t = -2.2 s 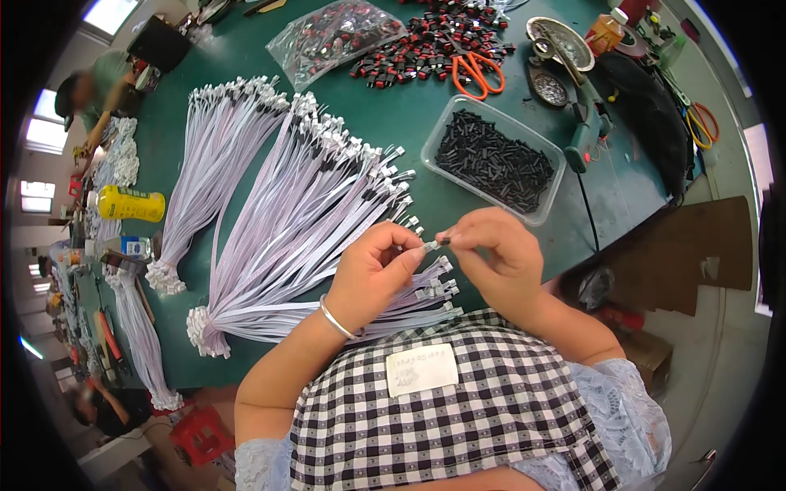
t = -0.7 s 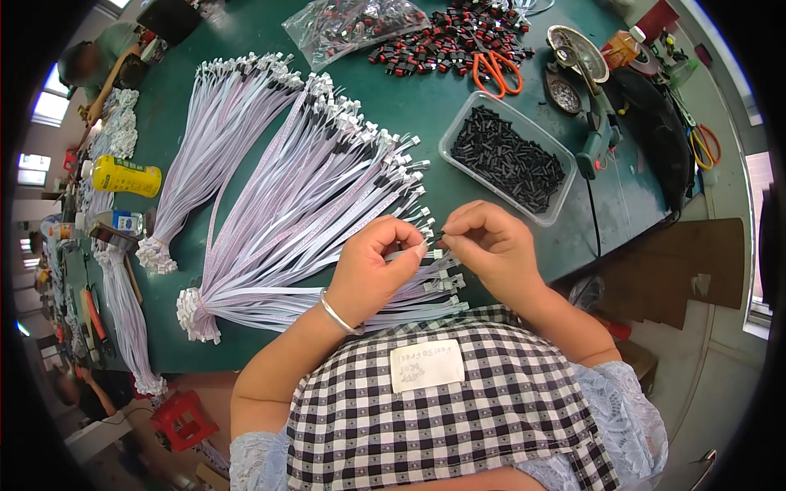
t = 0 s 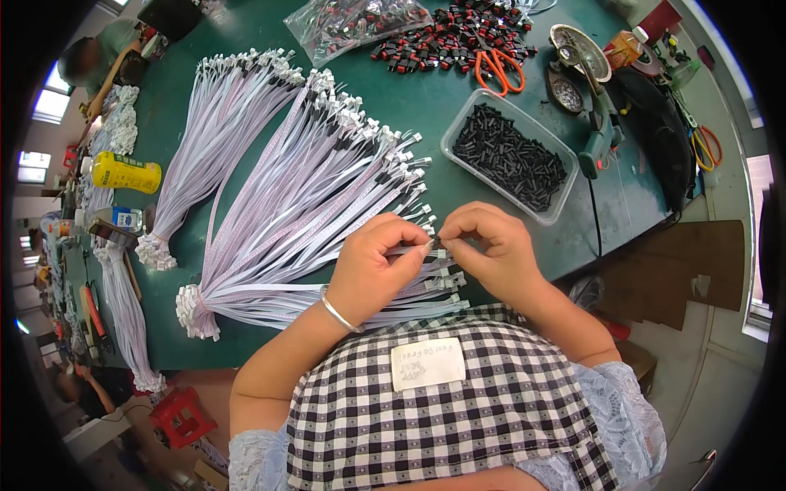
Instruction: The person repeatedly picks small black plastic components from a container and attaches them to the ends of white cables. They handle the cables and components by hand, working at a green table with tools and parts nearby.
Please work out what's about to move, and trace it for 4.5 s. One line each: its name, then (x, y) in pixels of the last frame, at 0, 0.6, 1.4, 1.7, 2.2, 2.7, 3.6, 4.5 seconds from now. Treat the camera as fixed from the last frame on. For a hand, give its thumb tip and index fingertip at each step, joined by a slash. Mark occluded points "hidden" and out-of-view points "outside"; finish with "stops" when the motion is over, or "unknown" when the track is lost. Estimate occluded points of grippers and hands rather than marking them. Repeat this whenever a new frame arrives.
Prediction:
white ribbon cable: (430, 244) (424, 254) (394, 231) (382, 208) (363, 181) (370, 207) stops
small black plastic sleeve: (437, 238) (433, 248) (435, 226) (424, 198) (403, 166) (412, 181) stops
left hand: (419, 252)/(422, 247) (414, 264)/(417, 229) (351, 231)/(353, 227) (342, 213)/(344, 207) (324, 190)/(329, 178) (333, 260)/(348, 244) (397, 245)/(399, 238) (412, 251)/(414, 242)
right hand: (449, 243)/(447, 235) (443, 250)/(440, 242) (531, 174)/(529, 153) (529, 159)/(520, 147) (530, 154)/(515, 147) (536, 171)/(523, 163) (489, 264)/(487, 260) (485, 251)/(488, 241)

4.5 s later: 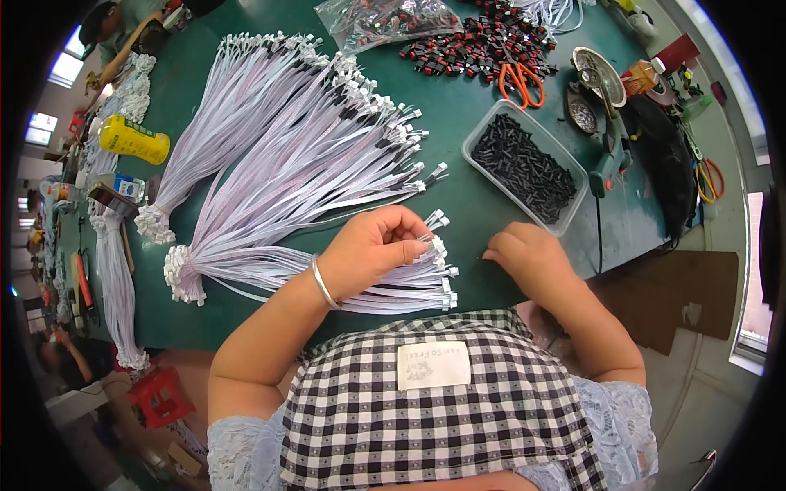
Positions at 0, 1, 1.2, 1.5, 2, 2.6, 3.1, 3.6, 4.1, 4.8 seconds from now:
white ribbon cable: (424, 238) (428, 241) (429, 242) (428, 242) (429, 242) (431, 246) (409, 257) (393, 194) hidden hidden
white ribbon cable: hidden hidden hidden hidden hidden hidden hidden (406, 230) (425, 210) (407, 218)
left hand: (423, 249)/(425, 240) (423, 248)/(422, 243) (422, 248)/(422, 242) (421, 248)/(422, 242) (421, 248)/(421, 242) (423, 252)/(422, 244) (401, 259)/(408, 232) (381, 198)/(381, 191) (415, 224)/(415, 215) (414, 228)/(413, 212)
right hand: (491, 257)/(495, 247) (438, 237)/(443, 232) (439, 236)/(445, 231) (437, 239)/(441, 232) (439, 239)/(440, 235) (444, 245)/(445, 237) (428, 253)/(429, 246) (520, 178)/(520, 165) (535, 180)/(532, 176) (540, 187)/(533, 178)

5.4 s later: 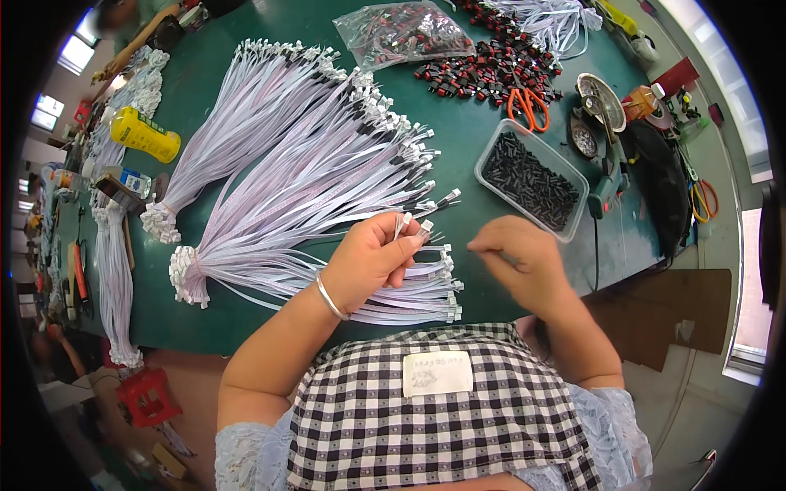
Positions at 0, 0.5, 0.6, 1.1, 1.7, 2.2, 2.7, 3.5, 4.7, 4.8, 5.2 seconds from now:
white ribbon cable: (400, 228) (391, 231) (391, 232) (389, 232) (395, 242) (392, 218) (441, 249) stops
left hand: (419, 239)/(421, 239) (420, 243)/(422, 244) (420, 242)/(422, 243) (421, 242)/(424, 241) (414, 263)/(422, 236) (407, 230)/(416, 208) (435, 256)/(436, 246) (433, 255)/(431, 248) (437, 257)/(437, 250) stops
right hand: (484, 254)/(478, 243) (446, 237)/(447, 229) (446, 238)/(446, 230) (446, 242)/(443, 233) (443, 245)/(443, 216) (452, 222)/(446, 191) (515, 201)/(511, 184) (534, 191)/(533, 183) (458, 241)/(457, 232) (458, 243)/(457, 234) (458, 251)/(456, 242)

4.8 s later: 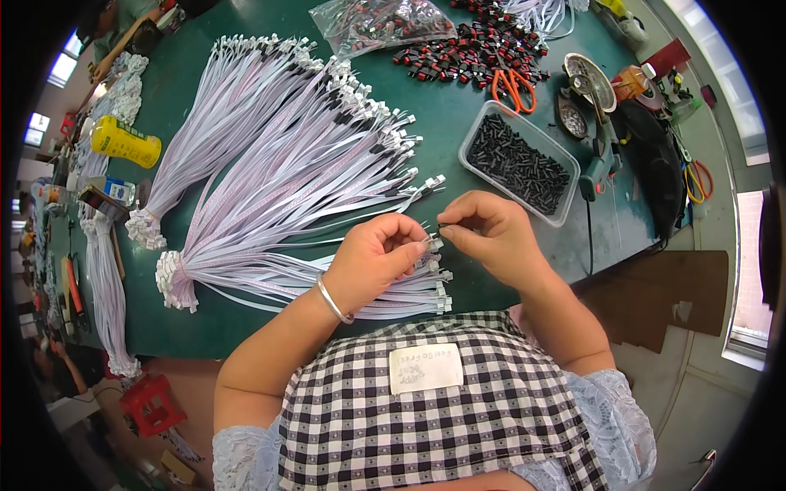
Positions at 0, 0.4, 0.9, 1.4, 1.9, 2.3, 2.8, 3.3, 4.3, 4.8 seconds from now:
white ribbon cable: (426, 239) (428, 241) (430, 243) (412, 256) (419, 241) (396, 167) (384, 197) stops
white ribbon cable: hidden hidden hidden hidden hidden hidden (412, 237) (406, 230) (390, 241) (395, 241)
left hand: (423, 248)/(424, 241) (424, 251)/(426, 243) (421, 252)/(419, 241) (404, 271)/(412, 225) (410, 252)/(416, 203) (385, 182)/(389, 162) (385, 238)/(386, 225) (381, 258)/(386, 250) (376, 252)/(377, 237) (388, 251)/(392, 251)
right hand: (444, 231)/(442, 222) (444, 239)/(442, 230) (443, 243)/(440, 233) (437, 253)/(431, 246) (436, 241)/(426, 230) (537, 175)/(532, 162) (527, 175)/(530, 168) (528, 175)/(535, 168) (427, 247)/(421, 237) (413, 241)/(412, 234)

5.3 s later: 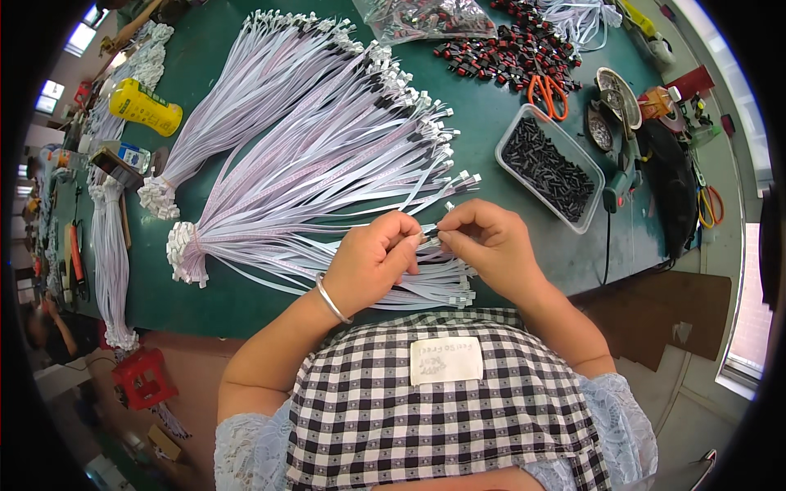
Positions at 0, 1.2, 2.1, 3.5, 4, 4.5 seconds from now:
white ribbon cable: (424, 233) (424, 238) (415, 249) hidden hidden hidden
left hand: (416, 241)/(419, 240) (417, 242)/(420, 238) (404, 254)/(415, 222) (440, 250)/(442, 239) (434, 253)/(435, 245) (430, 253)/(435, 242)
right hand: (443, 235)/(443, 230) (444, 235)/(443, 228) (440, 247)/(436, 241) (565, 170)/(555, 161) (511, 246)/(502, 239) (458, 230)/(452, 221)

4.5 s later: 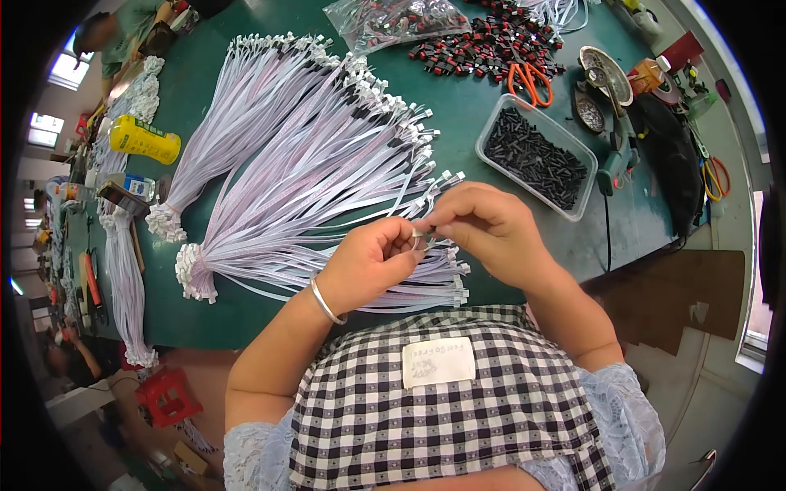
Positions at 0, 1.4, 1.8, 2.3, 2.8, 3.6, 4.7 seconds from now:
white ribbon cable: (419, 241) (417, 239) (421, 240) (415, 249) (418, 209) hidden hidden
small black plastic sleeve: hidden (435, 230) (433, 237) (424, 248) hidden hidden hidden
left hand: (419, 255)/(424, 244) (416, 249)/(411, 236) (418, 249)/(415, 238) (403, 262)/(404, 231) (397, 210)/(406, 205) (402, 239)/(408, 222) (419, 240)/(423, 231)
right hand: (441, 230)/(433, 222) (441, 239)/(438, 230) (442, 240)/(439, 231) (428, 244)/(429, 211) (508, 183)/(508, 172) (546, 173)/(547, 165) (549, 183)/(537, 168)

